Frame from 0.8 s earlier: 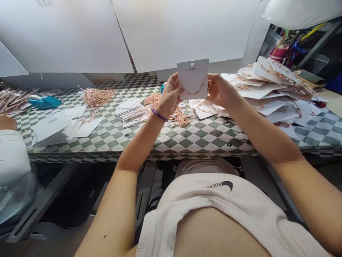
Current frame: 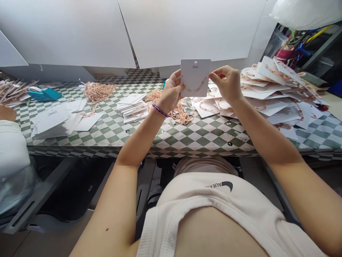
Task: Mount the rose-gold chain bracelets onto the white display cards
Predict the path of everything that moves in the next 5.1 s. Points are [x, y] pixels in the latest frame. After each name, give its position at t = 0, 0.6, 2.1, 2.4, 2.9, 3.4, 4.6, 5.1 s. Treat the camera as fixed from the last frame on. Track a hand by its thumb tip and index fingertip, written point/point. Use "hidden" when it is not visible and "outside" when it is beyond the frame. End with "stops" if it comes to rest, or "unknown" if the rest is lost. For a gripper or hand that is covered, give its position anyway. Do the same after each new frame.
white display card: [195, 78] [195, 78] [195, 74] [193, 77] [192, 84] [194, 84] [196, 106] [191, 94]
rose-gold chain bracelet: [194, 90] [194, 90] [195, 87] [190, 91] [189, 93] [192, 91] [196, 111] [194, 105]
left hand: [185, 87]/[186, 68] [186, 87]/[186, 67] [184, 84]/[186, 66] [182, 88]/[184, 68] [187, 87]/[190, 78] [192, 90]/[194, 85] [194, 94]/[196, 99] [192, 83]/[190, 83]
right hand: [206, 72]/[210, 76] [206, 72]/[206, 77] [205, 75]/[206, 77] [203, 78]/[202, 79] [195, 81]/[197, 89] [194, 82]/[200, 91] [195, 94]/[204, 100] [203, 80]/[203, 82]

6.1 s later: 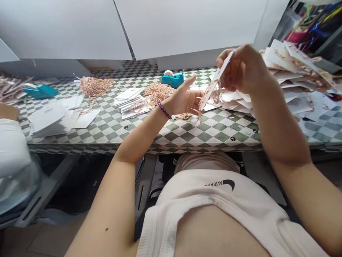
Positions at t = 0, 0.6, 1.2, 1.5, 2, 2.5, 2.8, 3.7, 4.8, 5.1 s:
white display card: [216, 80] [226, 55] [206, 110] [205, 123] [203, 133] [205, 133] [208, 136] [208, 138] [205, 135] [205, 135]
rose-gold chain bracelet: [208, 96] [215, 62] [204, 115] [203, 125] [201, 132] [201, 133] [206, 134] stops
left hand: [200, 72]/[207, 102] [190, 84]/[191, 87] [197, 100]/[198, 100] [194, 119]/[193, 117] [190, 131]/[186, 132] [190, 133]/[185, 131] [210, 140]/[216, 111] [203, 140]/[213, 127] [205, 133]/[203, 131] [204, 133]/[204, 131]
right hand: [227, 60]/[220, 67] [235, 56]/[242, 29] [202, 97]/[196, 89] [198, 108]/[195, 104] [199, 128]/[202, 130] [209, 140]/[205, 135] [210, 138]/[205, 133] [213, 136]/[213, 136] [210, 136]/[211, 133] [210, 135]/[210, 132]

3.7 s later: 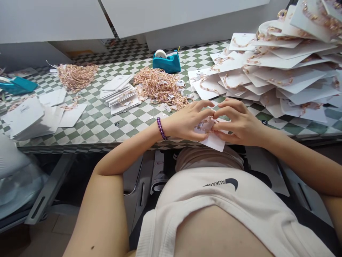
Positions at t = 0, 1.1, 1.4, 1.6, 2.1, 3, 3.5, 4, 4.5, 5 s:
left hand: [204, 135]/[215, 120] [206, 127]/[203, 125] [205, 127]/[205, 125] [207, 127]/[204, 124] [208, 127]/[204, 125] [210, 126]/[204, 125] [210, 127]/[203, 125] [208, 126]/[205, 125] [204, 134]/[203, 124] [206, 128]/[203, 125]
right hand: [215, 131]/[215, 131] [213, 130]/[213, 128] [212, 129]/[212, 126] [209, 139]/[210, 133] [200, 139]/[205, 142] [206, 137]/[207, 141] [206, 132]/[208, 133] [218, 126]/[215, 127] [213, 128]/[212, 128] [213, 130]/[210, 128]

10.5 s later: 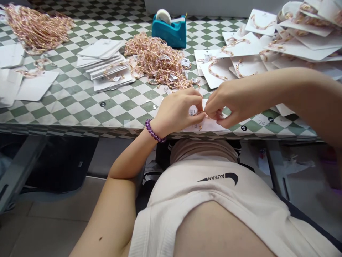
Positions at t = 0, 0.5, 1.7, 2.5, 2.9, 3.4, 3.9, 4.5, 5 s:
right hand: [216, 132]/[223, 122] [202, 120]/[211, 118] [209, 118]/[211, 120] [208, 118]/[209, 119] [205, 117]/[208, 117] [205, 119]/[205, 115] [210, 114]/[203, 98] [209, 113]/[201, 98] [210, 116]/[197, 95]

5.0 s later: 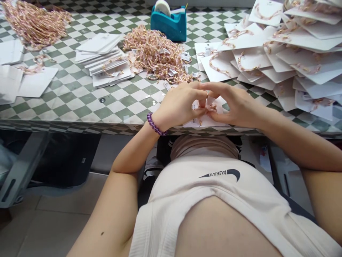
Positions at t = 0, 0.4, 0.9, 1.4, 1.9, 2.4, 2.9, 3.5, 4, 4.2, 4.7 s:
left hand: [205, 108]/[203, 111] [205, 109]/[202, 112] [203, 109]/[200, 108] [203, 108]/[201, 112] [202, 109]/[204, 109] [203, 106]/[200, 111] [190, 87]/[196, 92] [189, 89]/[192, 93] [185, 88]/[188, 94] [185, 89]/[188, 95] [187, 91]/[189, 96]
right hand: [210, 111]/[197, 89] [209, 109]/[200, 70] [209, 106]/[199, 71] [203, 105]/[198, 79] [201, 108]/[201, 100] [205, 110]/[203, 107] [206, 110]/[201, 111] [207, 110]/[202, 107] [233, 108]/[225, 90] [220, 114]/[210, 102] [210, 116]/[203, 111]

